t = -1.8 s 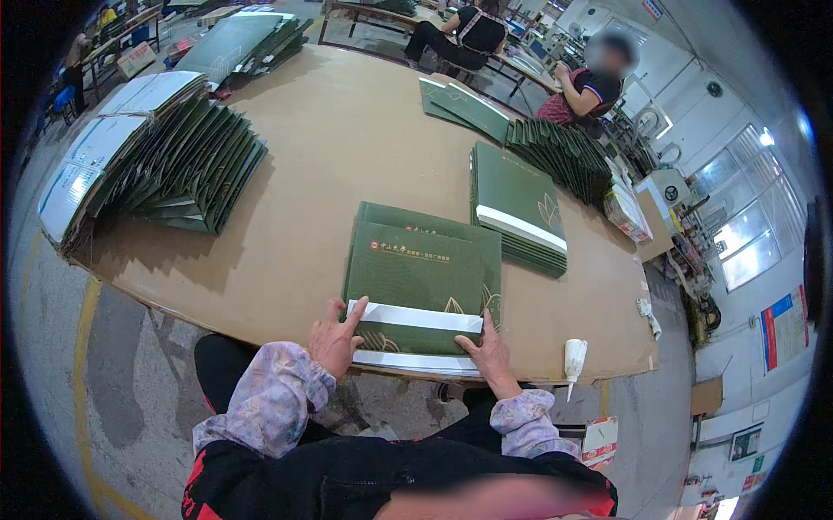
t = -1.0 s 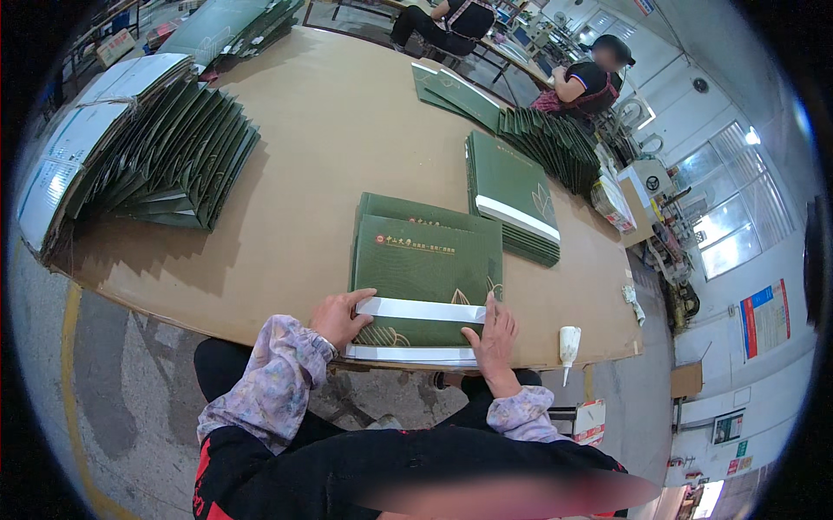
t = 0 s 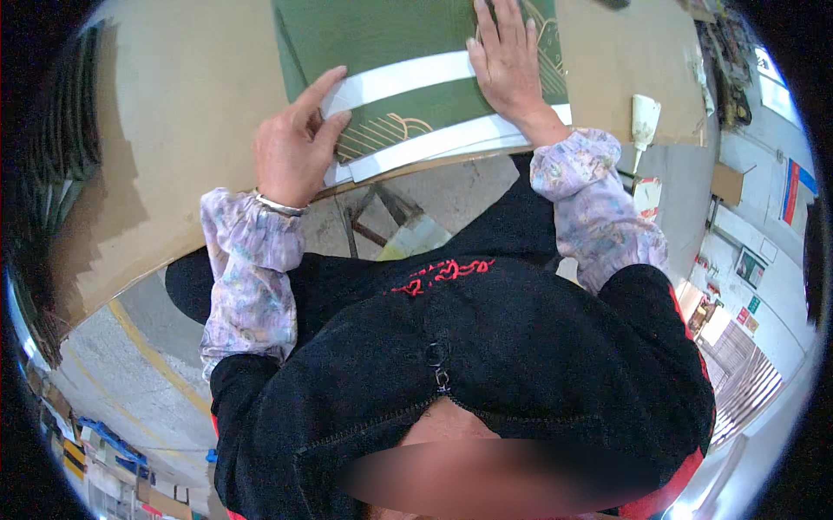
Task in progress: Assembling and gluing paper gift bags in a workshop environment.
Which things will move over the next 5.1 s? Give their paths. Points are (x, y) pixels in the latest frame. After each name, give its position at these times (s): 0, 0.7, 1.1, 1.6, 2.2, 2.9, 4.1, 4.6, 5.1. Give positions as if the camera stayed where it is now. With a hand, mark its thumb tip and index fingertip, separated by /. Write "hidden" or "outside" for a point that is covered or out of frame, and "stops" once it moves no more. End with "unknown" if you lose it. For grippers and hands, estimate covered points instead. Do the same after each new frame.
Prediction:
green paper gift bag: (410, 39) (419, 34) (421, 26) (448, 40) (448, 41) (456, 47) stops
left hand: (345, 118)/(340, 71) (337, 107)/(324, 45) (349, 91)/(315, 51) (346, 160)/(327, 145) (368, 137)/(337, 148) (433, 153)/(393, 155) (455, 162)/(428, 150) (449, 155)/(423, 148) (452, 165)/(432, 155)
right hand: (475, 44)/(487, 0) (487, 51)/(475, 5) (505, 36)/outside (548, 97)/(558, 77) (549, 97)/(583, 67) (554, 87)/(566, 70) (567, 83)/(574, 68) (567, 80)/(572, 65) (564, 67)/(568, 58)

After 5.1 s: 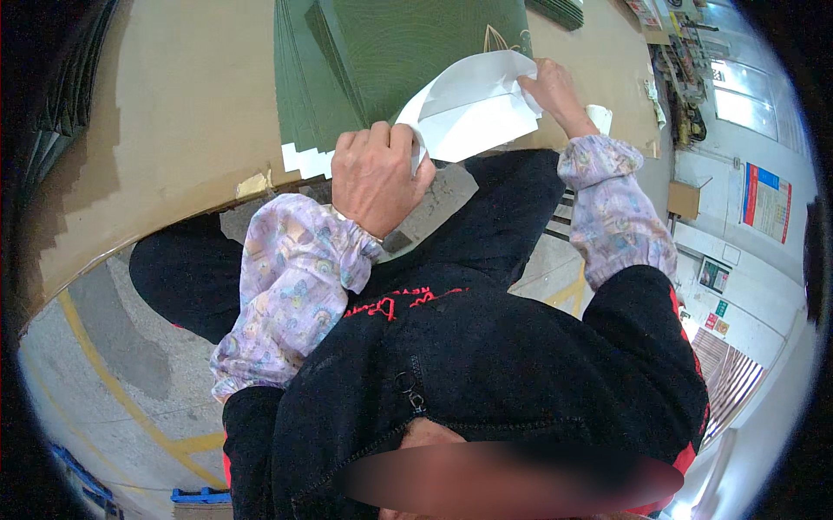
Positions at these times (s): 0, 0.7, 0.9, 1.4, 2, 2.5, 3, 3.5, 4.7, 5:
green paper gift bag: (429, 57) (441, 64) (440, 66) (416, 50) (407, 35) (394, 37) (389, 37) (393, 40) (393, 39) (389, 45)
left hand: (422, 155)/(403, 145) (432, 164)/(410, 150) (442, 165)/(423, 149) (329, 104)/(312, 94) (268, 80)/(263, 76) (254, 74)/(228, 76) (247, 84)/(218, 91) (262, 97)/(249, 84) (258, 63)/(249, 63) (254, 68)/(235, 72)
right hand: (522, 79)/(526, 71) (537, 98)/(538, 86) (534, 92)/(538, 87) (496, 112)/(508, 81) (453, 105)/(489, 50) (448, 102)/(483, 53) (447, 103)/(484, 54) (441, 94)/(481, 47) (450, 108)/(485, 53) (452, 115)/(487, 54)

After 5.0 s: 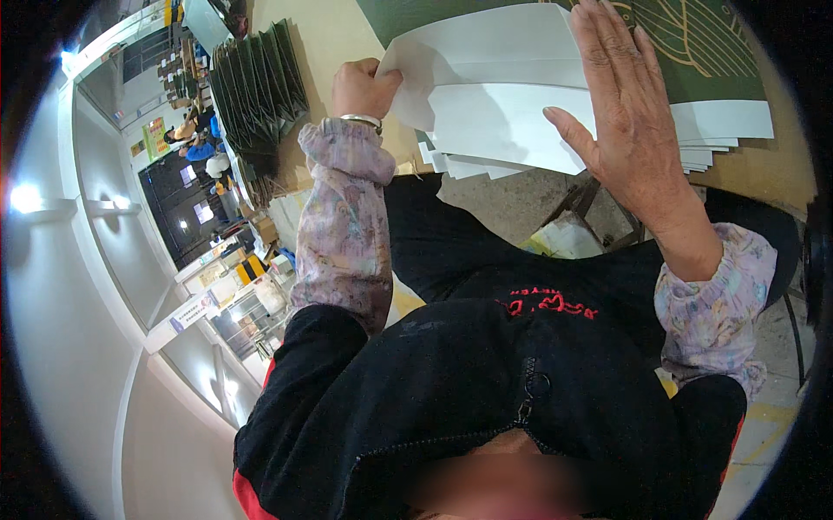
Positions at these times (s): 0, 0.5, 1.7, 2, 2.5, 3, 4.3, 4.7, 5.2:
green paper gift bag: (492, 29) (506, 38) (521, 13) (515, 12) outside outside outside outside (520, 25)
left hand: (395, 75)/(388, 77) (404, 73)/(390, 69) (496, 105)/(466, 54) (483, 100)/(466, 62) (464, 61)/(451, 29) (461, 57)/(457, 51) (513, 49)/(529, 30) (491, 63)/(512, 39) (555, 130)/(552, 52)
right hand: (561, 120)/(586, 14) (556, 126)/(578, 16) (635, 70)/(622, 11) (672, 120)/(669, 82) (654, 41)/(664, 20) (661, 35)/(672, 35) (661, 50)/(648, 17) (644, 55)/(603, 19) (583, 116)/(557, 51)

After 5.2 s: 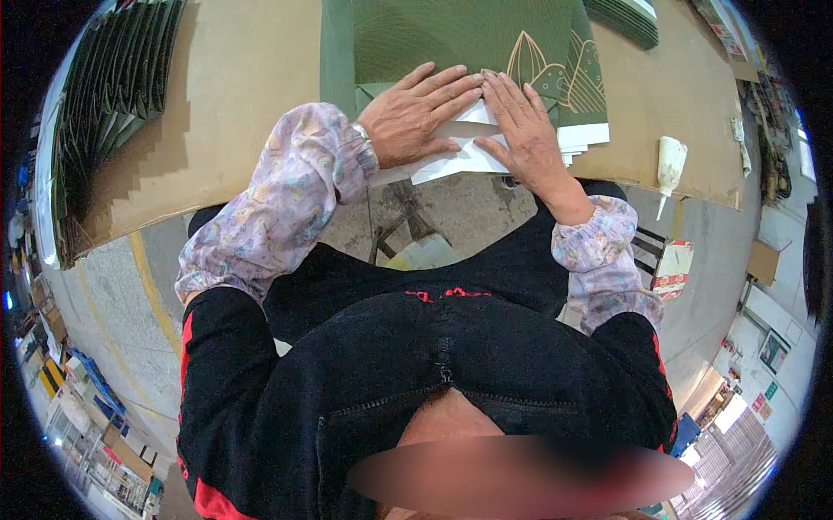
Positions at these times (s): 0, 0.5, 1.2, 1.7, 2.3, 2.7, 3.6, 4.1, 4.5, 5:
green paper gift bag: (458, 62) (449, 64) (456, 64) (467, 79) (461, 86) (461, 86) (444, 77) (442, 53) (442, 42) (461, 70)
left hand: (455, 147)/(478, 87) (411, 154)/(419, 95) (406, 170)/(401, 119) (392, 177)/(414, 133) (383, 177)/(386, 161) (389, 167)/(387, 152) (415, 182)/(408, 120) (353, 157)/(362, 127) (347, 139)/(359, 116) (365, 147)/(320, 93)
right hand: (480, 137)/(483, 87) (520, 141)/(517, 104) unknown

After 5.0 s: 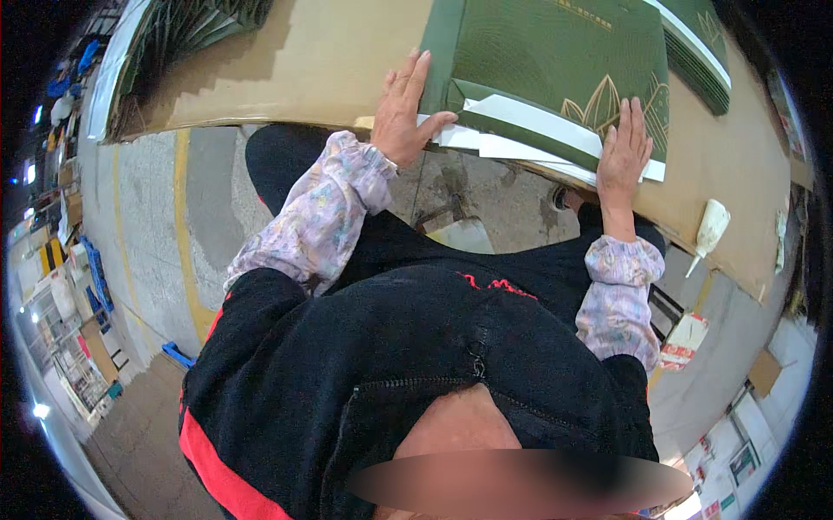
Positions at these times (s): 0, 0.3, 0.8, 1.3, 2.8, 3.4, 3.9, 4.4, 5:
green paper gift bag: (553, 75) (556, 76) (550, 71) (551, 64) (566, 56) (545, 50) (568, 57) (573, 62) (557, 66)
left hand: (447, 115)/(424, 52) (436, 106)/(422, 50) (448, 86)/(439, 63) (444, 79)/(435, 70) (540, 141)/(558, 103) (528, 141)/(548, 102) (529, 139)/(549, 102) (537, 145)/(557, 111) (489, 144)/(505, 94)

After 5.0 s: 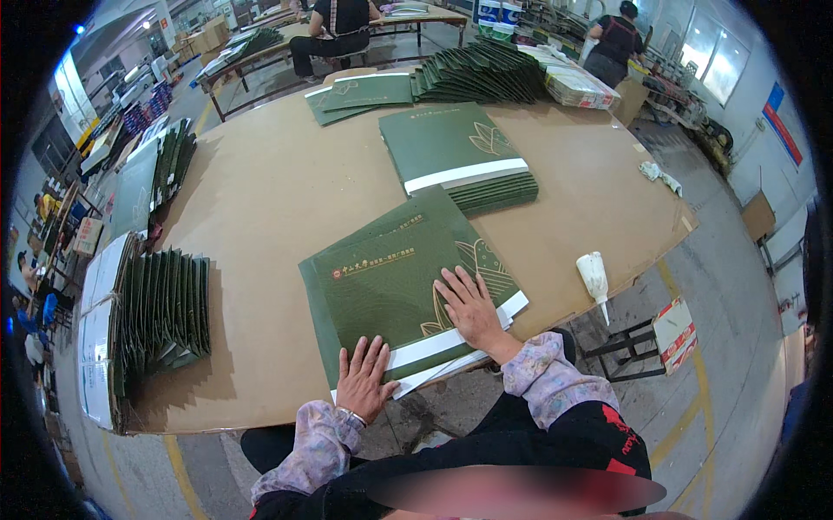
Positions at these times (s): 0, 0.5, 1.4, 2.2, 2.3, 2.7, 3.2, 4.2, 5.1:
green paper gift bag: (404, 302) (401, 292) (397, 291) (399, 288) (394, 290) (394, 298) (391, 295) (392, 303) (381, 298)
white glue bottle: (594, 278) (594, 278) (594, 278) (594, 278) (594, 278) (592, 265) (609, 236) (364, 346) (372, 315)
left hand: (398, 384)/(386, 346) (400, 362)/(389, 331) (395, 364)/(391, 335) (383, 364)/(380, 345) (368, 366)/(365, 358) (362, 365)/(352, 360) (357, 349)/(356, 345) (354, 345)/(361, 334) (356, 344)/(360, 330)
right hand: (448, 309)/(439, 283) (431, 295)/(422, 271) (428, 308)/(414, 285) (471, 283)/(463, 262) (519, 261)/(524, 232) (583, 264)/(603, 237) (599, 237)/(622, 199) (393, 318)/(410, 258) (395, 286)/(417, 246)

